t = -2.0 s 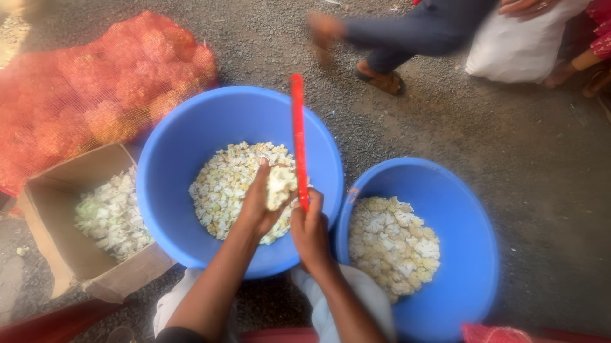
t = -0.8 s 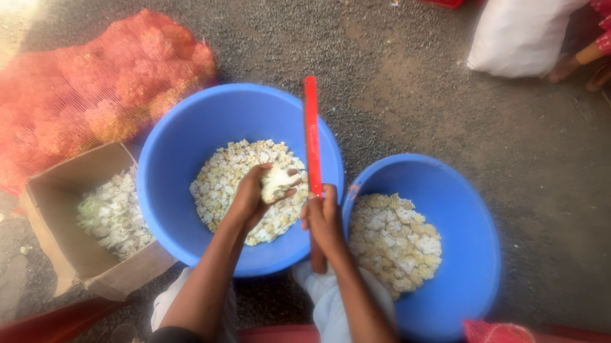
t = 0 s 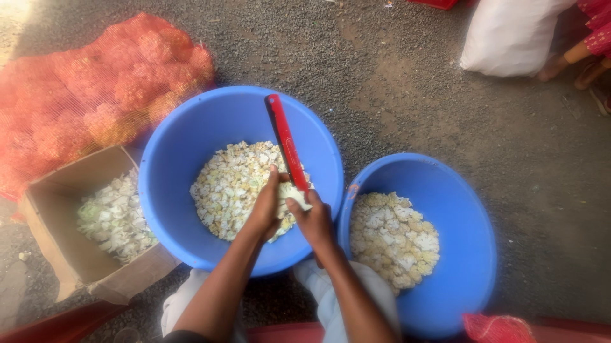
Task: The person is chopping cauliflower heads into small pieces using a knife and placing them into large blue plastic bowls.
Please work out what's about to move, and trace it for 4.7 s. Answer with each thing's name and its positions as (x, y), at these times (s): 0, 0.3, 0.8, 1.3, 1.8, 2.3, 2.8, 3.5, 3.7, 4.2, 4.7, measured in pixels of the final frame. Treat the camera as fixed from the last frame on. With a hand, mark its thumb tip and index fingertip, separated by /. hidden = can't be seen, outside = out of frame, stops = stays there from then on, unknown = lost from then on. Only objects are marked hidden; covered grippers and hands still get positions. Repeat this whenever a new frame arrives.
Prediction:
long red-bladed knife: (296, 171) (297, 171) (289, 170) (290, 181) (186, 196) (275, 168) (279, 182) (312, 164) (313, 162) (303, 158) (292, 159)
cauliflower chunk: (291, 197) (294, 195) (296, 192) (275, 173) (281, 170) (285, 175) (285, 179) (291, 182) (297, 184) (299, 179) (296, 186)
left hand: (275, 168)/(297, 182) (273, 166)/(301, 175) (267, 165)/(297, 178) (251, 155)/(273, 155) (264, 164)/(268, 154) (272, 152)/(292, 166) (278, 163)/(289, 169) (291, 178)/(292, 171) (300, 186)/(306, 188) (298, 184)/(304, 189) (296, 175)/(302, 193)
right hand: (288, 200)/(300, 199) (294, 195)/(294, 209) (294, 194)/(294, 221) (316, 196)/(303, 230) (194, 220)/(186, 208) (292, 214)/(310, 183) (295, 208)/(306, 176) (310, 195)/(317, 177) (308, 188)/(315, 179) (302, 189)/(307, 179) (303, 192)/(306, 175)

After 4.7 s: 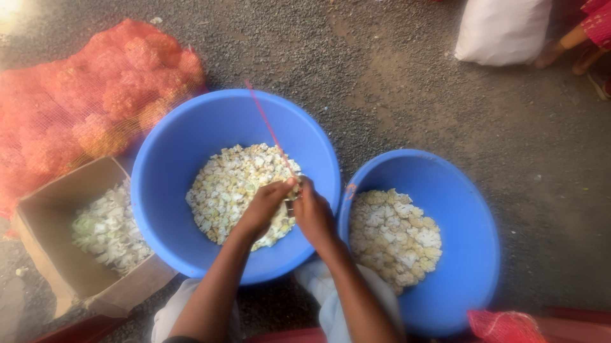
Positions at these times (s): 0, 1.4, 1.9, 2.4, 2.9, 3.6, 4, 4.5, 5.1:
long red-bladed knife: (286, 164) (288, 165) (286, 180) (285, 169) (302, 168) (271, 180) (279, 174) (278, 182) (316, 175)
cauliflower chunk: (291, 191) (285, 187) (277, 201) (281, 189) (280, 182) (267, 203) (274, 195) hidden hidden
left hand: (291, 181)/(298, 198) (297, 189)/(296, 200) (270, 180)/(250, 169) (276, 175)/(286, 181) (263, 171)/(278, 179) (275, 208)/(265, 196) (262, 183)/(276, 209) (294, 200)/(299, 205) (246, 170)/(242, 177)
right hand: (299, 198)/(301, 179) (289, 197)/(305, 172) (278, 216)/(287, 214) (288, 205)/(301, 183) (303, 202)/(322, 176) (286, 225)/(292, 200) (280, 216)/(288, 193) (280, 219)/(287, 197) (312, 198)/(314, 181)

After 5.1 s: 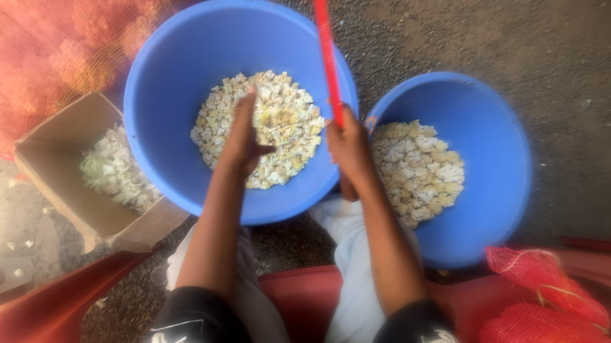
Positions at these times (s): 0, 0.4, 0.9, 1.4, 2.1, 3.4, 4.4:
long red-bladed knife: (334, 95) (380, 87) (385, 148) (383, 151) (371, 140) (325, 98) (302, 63)
handful of cauliflower florets: hidden hidden hidden hidden hidden (399, 185) (353, 137)
left hand: (251, 88)/(247, 98) (360, 172)/(356, 169) (356, 206)/(355, 202) (356, 203)/(358, 190) (362, 197)/(357, 192) (330, 152)/(326, 144) (318, 120)/(316, 111)
right hand: (329, 122)/(332, 102) (369, 113)/(370, 96) (376, 200)/(391, 185) (363, 199)/(366, 193) (360, 160)/(365, 153) (399, 174)/(398, 176) (342, 154)/(344, 140)

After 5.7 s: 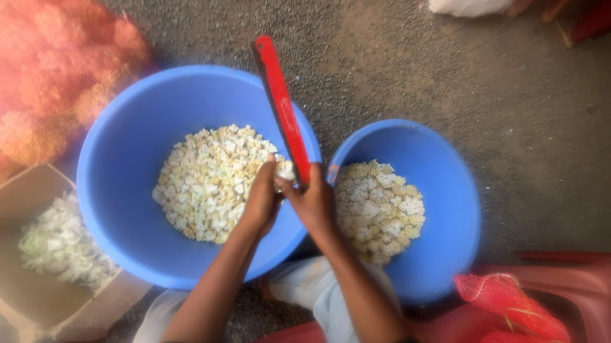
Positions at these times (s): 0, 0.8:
long red-bladed knife: (296, 148) (271, 161)
handful of cauliflower florets: (284, 171) (273, 182)
left hand: (271, 158)/(282, 166) (256, 159)/(278, 163)
right hand: (278, 179)/(303, 167) (278, 184)/(272, 198)

